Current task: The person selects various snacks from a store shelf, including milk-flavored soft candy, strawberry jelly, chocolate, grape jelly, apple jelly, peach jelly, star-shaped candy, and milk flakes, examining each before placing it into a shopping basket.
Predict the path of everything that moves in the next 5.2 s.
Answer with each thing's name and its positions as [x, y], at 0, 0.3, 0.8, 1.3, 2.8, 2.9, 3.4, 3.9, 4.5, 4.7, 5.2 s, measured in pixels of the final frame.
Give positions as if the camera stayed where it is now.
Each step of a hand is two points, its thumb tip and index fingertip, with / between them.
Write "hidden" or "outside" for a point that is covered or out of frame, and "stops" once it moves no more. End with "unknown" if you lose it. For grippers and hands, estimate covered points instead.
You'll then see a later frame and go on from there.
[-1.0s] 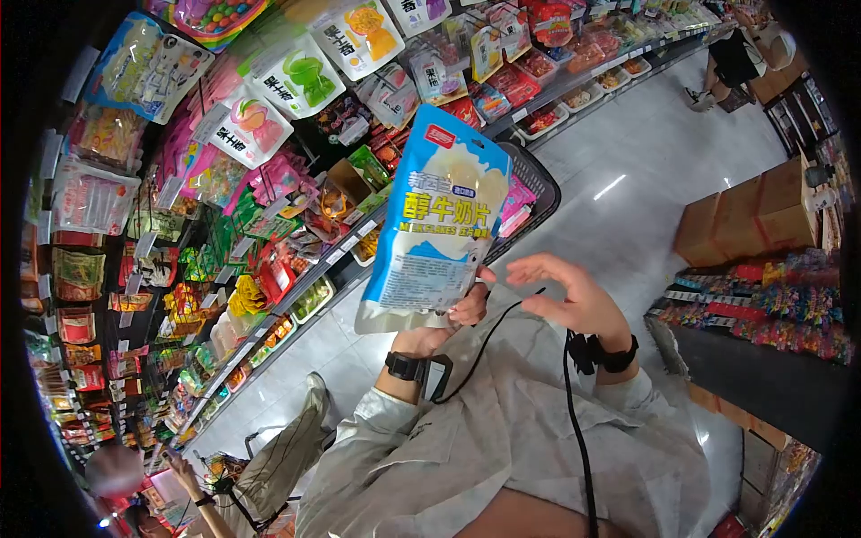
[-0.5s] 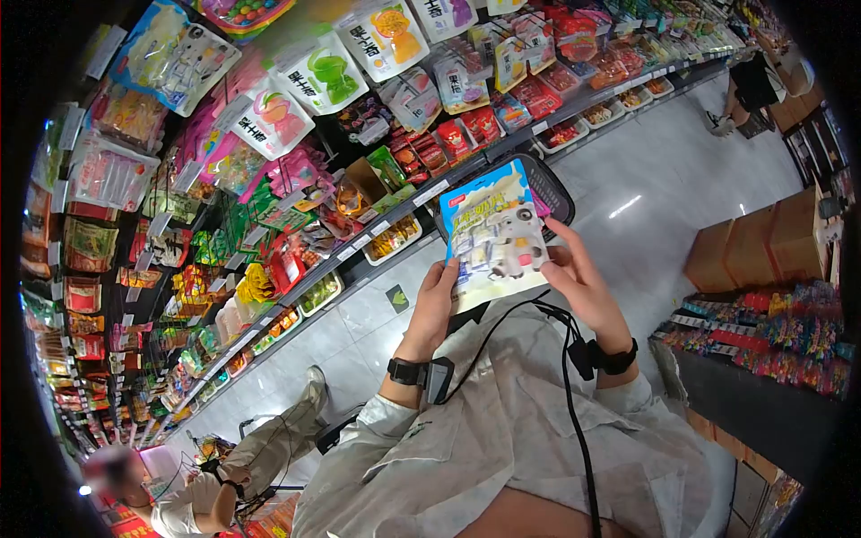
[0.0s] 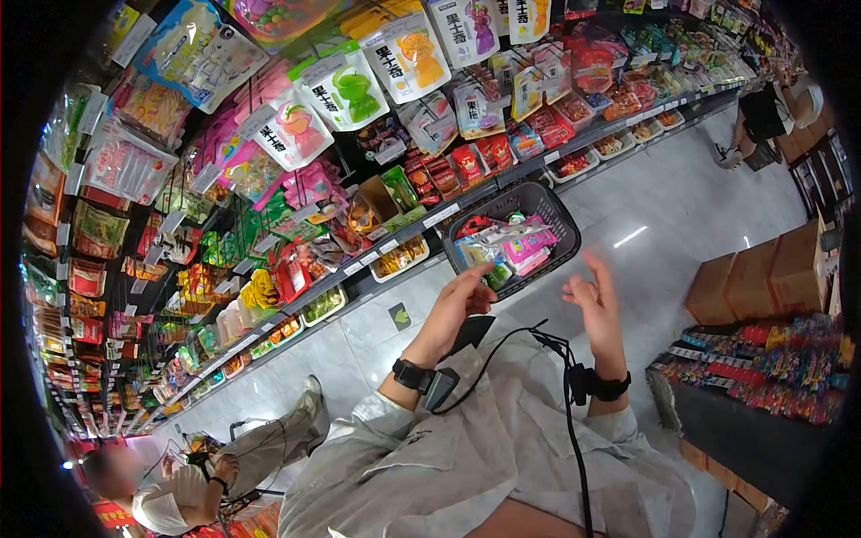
green and white apple jelly pouch: [340, 89] [340, 89] [340, 89] [340, 89] [345, 90] [346, 90] [346, 111] [324, 163] [343, 226] [374, 236] [524, 300]
left hand: [475, 273]/[492, 266] [467, 302]/[479, 301] [402, 304]/[415, 304] [316, 301]/[324, 297] [320, 152]/[321, 145] [319, 149]/[320, 142] [306, 166]/[314, 156] [317, 204]/[330, 192] [339, 261]/[354, 253] [361, 271]/[378, 257] [504, 334]/[508, 308]
right hand: [575, 280]/[583, 254] [537, 293]/[528, 283] [466, 293]/[462, 286] [351, 298]/[352, 289] [373, 99]/[380, 94] [371, 98]/[375, 99] [381, 103]/[381, 106] [362, 156]/[362, 158] [360, 244]/[372, 224] [394, 259]/[408, 240] [542, 327]/[551, 309]

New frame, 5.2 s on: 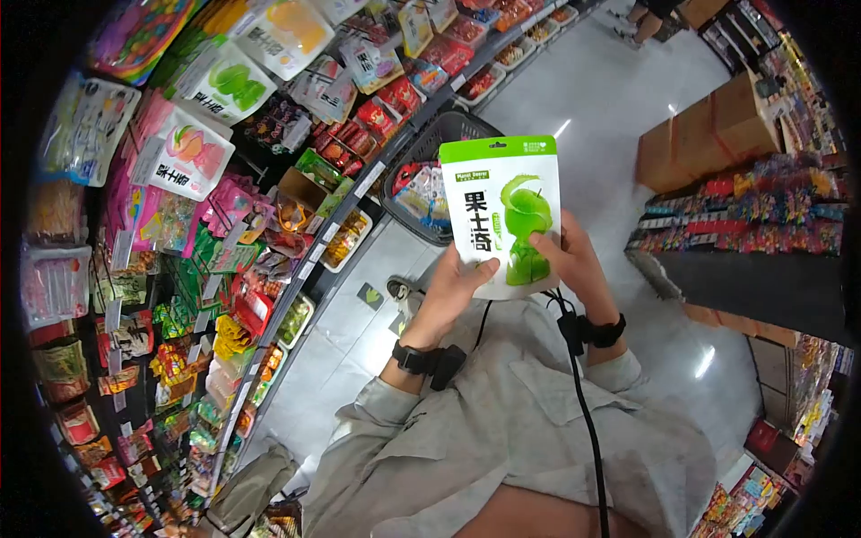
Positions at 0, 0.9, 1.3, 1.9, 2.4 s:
green and white apple jelly pouch: [502, 218] [423, 246] [434, 229] [437, 200] [458, 110]
left hand: [497, 261]/[487, 234] [445, 250]/[480, 277] [409, 250]/[436, 247] [416, 217]/[428, 216] [431, 136]/[453, 141]
right hand: [533, 238]/[533, 217] [526, 272]/[512, 255] [470, 263]/[459, 237] [468, 188]/[468, 173] [500, 90]/[491, 77]

